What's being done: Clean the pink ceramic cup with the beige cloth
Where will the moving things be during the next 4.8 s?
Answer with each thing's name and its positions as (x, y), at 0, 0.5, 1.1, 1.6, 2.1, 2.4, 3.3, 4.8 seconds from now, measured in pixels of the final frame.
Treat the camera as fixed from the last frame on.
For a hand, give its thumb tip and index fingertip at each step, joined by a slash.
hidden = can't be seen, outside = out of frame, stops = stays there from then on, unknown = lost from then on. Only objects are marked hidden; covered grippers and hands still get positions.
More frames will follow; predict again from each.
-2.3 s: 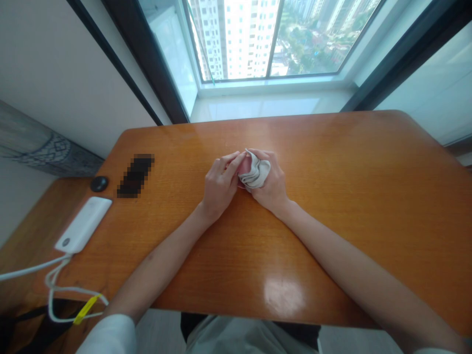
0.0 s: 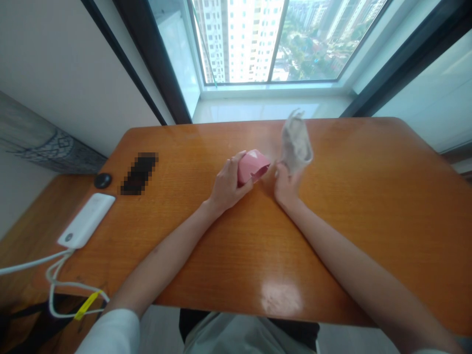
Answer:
pink ceramic cup: (253, 166) (247, 170) (243, 171) (243, 173) (248, 169) (248, 169) (249, 169) (252, 168)
beige cloth: (296, 143) (263, 161) (256, 163) (254, 165) (263, 154) (264, 156) (264, 157) (270, 155)
right hand: (277, 160)/(271, 152) (262, 172)/(255, 150) (255, 175)/(250, 151) (252, 178)/(248, 152) (260, 169)/(264, 143) (258, 171)/(256, 147) (259, 172)/(260, 146) (265, 167)/(262, 144)

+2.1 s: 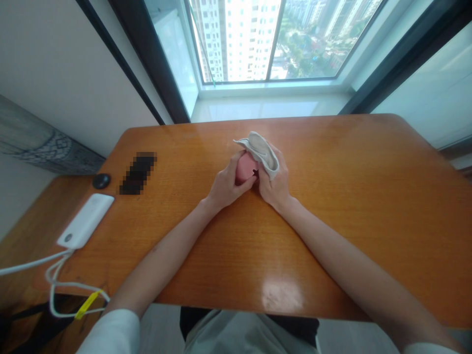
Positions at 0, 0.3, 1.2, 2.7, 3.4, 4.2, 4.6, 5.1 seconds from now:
beige cloth: (261, 152) (262, 154) (262, 155) (267, 153) (266, 153) (265, 157) (255, 165) (248, 160)
right hand: (257, 168)/(261, 141) (256, 169)/(254, 145) (257, 170)/(258, 144) (263, 165)/(259, 142) (262, 167)/(260, 143) (261, 168)/(256, 146) (251, 176)/(247, 152) (243, 183)/(234, 163)

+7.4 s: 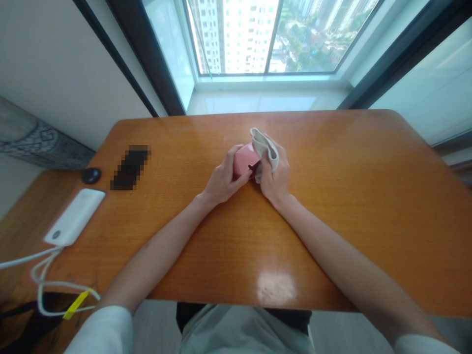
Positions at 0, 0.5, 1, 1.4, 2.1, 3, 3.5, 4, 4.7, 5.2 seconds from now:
beige cloth: (265, 149) (247, 156) (266, 152) (259, 151) (266, 149) (253, 157) (249, 156) (293, 156) (296, 174) (313, 176)
left hand: (249, 172)/(240, 148) (247, 174)/(246, 157) (251, 172)/(242, 146) (249, 174)/(243, 153) (246, 170)/(238, 153) (244, 174)/(236, 161) (241, 173)/(237, 161) (244, 168)/(233, 157) (238, 164)/(230, 155) (238, 164)/(231, 154)
right hand: (259, 161)/(256, 136) (239, 178)/(230, 155) (268, 149)/(256, 139) (250, 166)/(245, 143) (264, 153)/(258, 134) (252, 164)/(244, 140) (240, 176)/(229, 157) (307, 140)/(295, 142) (291, 190)/(288, 180) unknown

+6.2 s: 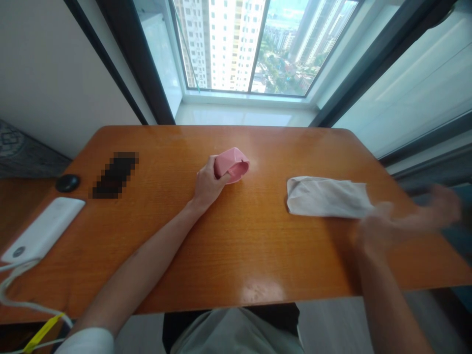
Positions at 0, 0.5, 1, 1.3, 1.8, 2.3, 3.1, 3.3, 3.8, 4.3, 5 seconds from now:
beige cloth: (328, 198) (329, 197) (326, 196) (325, 196) (341, 189) (352, 193) (360, 197) (318, 191) (312, 208) (308, 194) (228, 166)
right hand: (382, 198)/(413, 174) (295, 184)/(290, 173) (344, 182)/(345, 177) (343, 186)/(344, 183) (366, 188)/(370, 183) (382, 185)/(387, 185) (318, 185)/(324, 176) (289, 195)/(283, 193) (354, 208)/(370, 196) (296, 200)/(296, 189) (224, 166)/(222, 147)

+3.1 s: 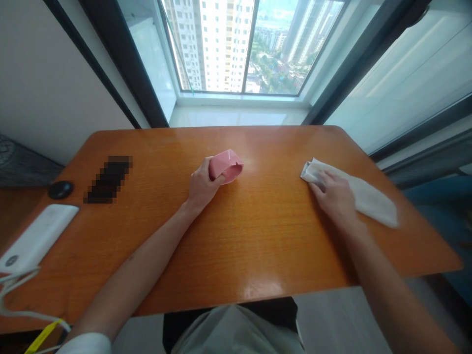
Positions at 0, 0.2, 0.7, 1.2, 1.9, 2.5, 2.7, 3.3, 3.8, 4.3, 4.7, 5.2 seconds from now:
beige cloth: (353, 193) (312, 189) (307, 205) (302, 192) (222, 167) (235, 158) (237, 150) (228, 157) (223, 161) (238, 161) (238, 161) (225, 162)
left hand: (222, 174)/(216, 163) (222, 172)/(216, 163) (222, 172)/(216, 163) (222, 173)/(216, 163) (226, 174)/(221, 166) (229, 177)/(220, 162) (221, 174)/(219, 168) (230, 174)/(220, 160) (229, 174)/(221, 164) (228, 177)/(219, 162) stops
right hand: (312, 183)/(318, 173) (283, 194)/(278, 192) (346, 204)/(361, 191) (291, 198)/(291, 187) (218, 167)/(216, 148) (231, 148)/(222, 154) (209, 164)/(205, 159) (223, 154)/(217, 150) (219, 157)/(214, 150) (240, 149)/(227, 153) (240, 149)/(227, 151) (222, 158)/(219, 157)

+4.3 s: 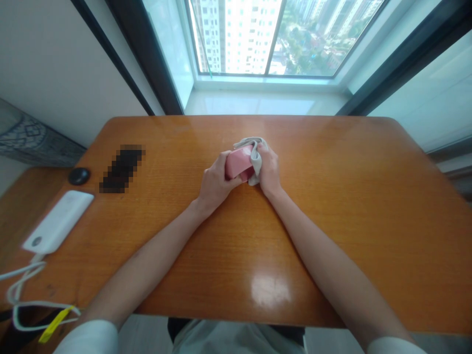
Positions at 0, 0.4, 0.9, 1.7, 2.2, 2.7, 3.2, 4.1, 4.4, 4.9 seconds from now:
pink ceramic cup: (240, 163) (240, 163) (236, 164) (230, 166) (234, 168) (242, 164) (246, 162) hidden hidden (240, 178)
beige cloth: (255, 157) (256, 157) (240, 157) (239, 156) (246, 153) (256, 152) (265, 156) (236, 157) (236, 157) (240, 156)
left hand: (242, 174)/(234, 156) (242, 173)/(234, 156) (245, 175)/(239, 159) (243, 170)/(237, 160) (240, 173)/(240, 154) (243, 171)/(240, 153) (243, 170)/(239, 155) (239, 169)/(237, 150) (235, 166)/(237, 149) (235, 166)/(234, 145)
right hand: (259, 143)/(243, 147) (260, 143)/(243, 144) (237, 153)/(234, 151) (236, 152)/(234, 151) (243, 145)/(240, 148) (253, 140)/(246, 146) (268, 140)/(256, 147) (234, 151)/(236, 155) (233, 151)/(233, 152) (238, 146)/(233, 149)

